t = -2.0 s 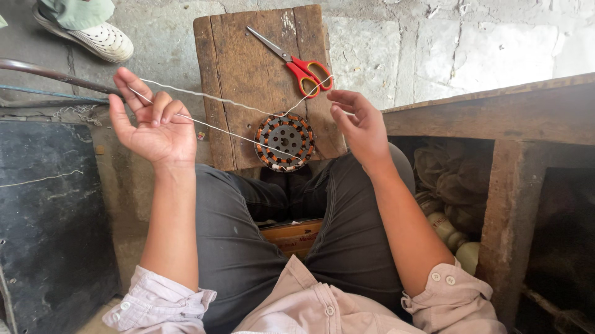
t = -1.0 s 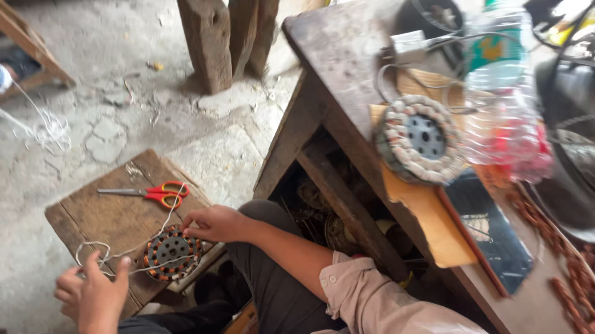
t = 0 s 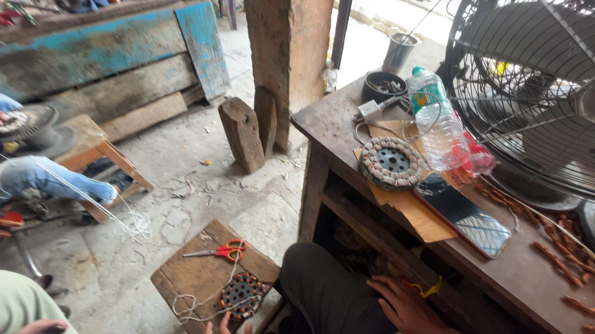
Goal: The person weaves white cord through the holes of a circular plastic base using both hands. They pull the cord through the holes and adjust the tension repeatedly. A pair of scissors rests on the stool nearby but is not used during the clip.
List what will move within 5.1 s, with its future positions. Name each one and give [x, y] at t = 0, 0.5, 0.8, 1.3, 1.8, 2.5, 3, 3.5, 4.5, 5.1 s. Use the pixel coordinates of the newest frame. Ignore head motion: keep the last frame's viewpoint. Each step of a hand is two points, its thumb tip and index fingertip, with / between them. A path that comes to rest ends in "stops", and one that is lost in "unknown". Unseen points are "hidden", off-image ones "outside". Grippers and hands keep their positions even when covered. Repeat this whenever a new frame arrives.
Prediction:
left hand: [252, 308]/[223, 299] [228, 297]/[197, 289] [222, 299]/[193, 293] [149, 304]/[112, 304] [149, 301]/[114, 302] [165, 299]/[135, 296] [161, 303]/[132, 298] outside outside outside
right hand: [378, 300]/[367, 280] [365, 289]/[357, 280] [361, 285]/[353, 278] [346, 279]/[342, 274] [348, 282]/[343, 280] [321, 278]/[329, 257] [287, 276]/[290, 249] [261, 267]/[263, 236] [283, 263]/[283, 239] [294, 267]/[288, 243]

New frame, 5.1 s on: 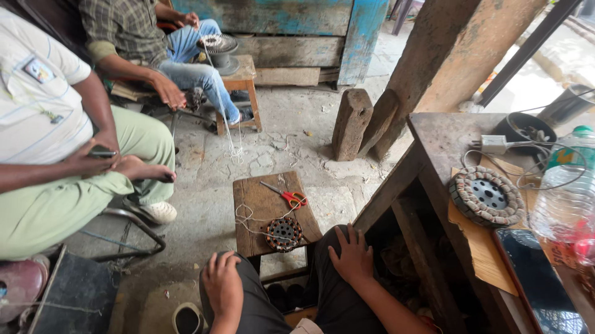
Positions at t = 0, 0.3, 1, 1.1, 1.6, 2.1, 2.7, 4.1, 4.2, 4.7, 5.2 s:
white cord: [251, 219] [251, 219] [253, 221] [253, 220] [251, 219] [252, 219] [255, 220] [213, 240] [211, 241] [220, 226] [216, 233]
left hand: [233, 267]/[235, 259] [238, 270]/[239, 267] [271, 238]/[270, 236] [272, 236]/[271, 234] [287, 247]/[288, 237] [296, 251]/[295, 243] [299, 253]/[292, 247] [132, 244]/[148, 232] [128, 244]/[145, 236] [154, 223]/[163, 223] [153, 224]/[160, 219]
right hand: [331, 249]/[339, 228] [333, 255]/[340, 231] [294, 237]/[295, 234] [295, 238]/[296, 235] [295, 255]/[298, 252] [301, 228]/[303, 229] [297, 235]/[299, 235] [291, 255]/[295, 253] [292, 255]/[295, 251] [300, 236]/[300, 232] [315, 215]/[316, 209]

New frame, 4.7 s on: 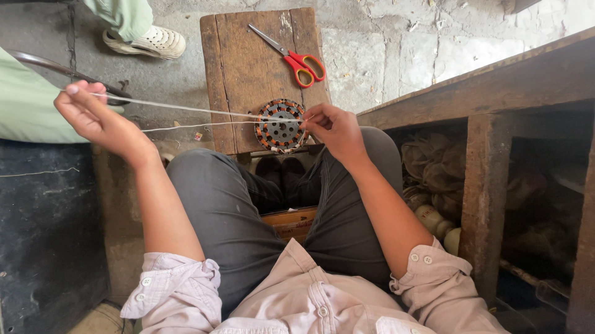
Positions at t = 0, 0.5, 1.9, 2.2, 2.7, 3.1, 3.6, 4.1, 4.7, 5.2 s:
white cord: [181, 108] [176, 121] [224, 140] [233, 139] [227, 143] [227, 142] [225, 145] [218, 151] [209, 110] [183, 119]
left hand: [71, 93]/[91, 90] [72, 92]/[83, 81] [176, 105]/[167, 112] [206, 94]/[196, 91] [300, 153]/[304, 143] [302, 148]/[298, 139] [301, 147]/[297, 139] [296, 127]/[297, 149] [124, 75]/[127, 55] [81, 93]/[59, 81]
right hand: [304, 124]/[306, 117] [333, 99]/[335, 88] [305, 145]/[308, 143] [304, 144]/[308, 143] [316, 107]/[318, 108] [310, 110]/[313, 110] [309, 111]/[312, 111] [302, 117]/[305, 127] [371, 95]/[362, 111] [427, 88]/[430, 62]

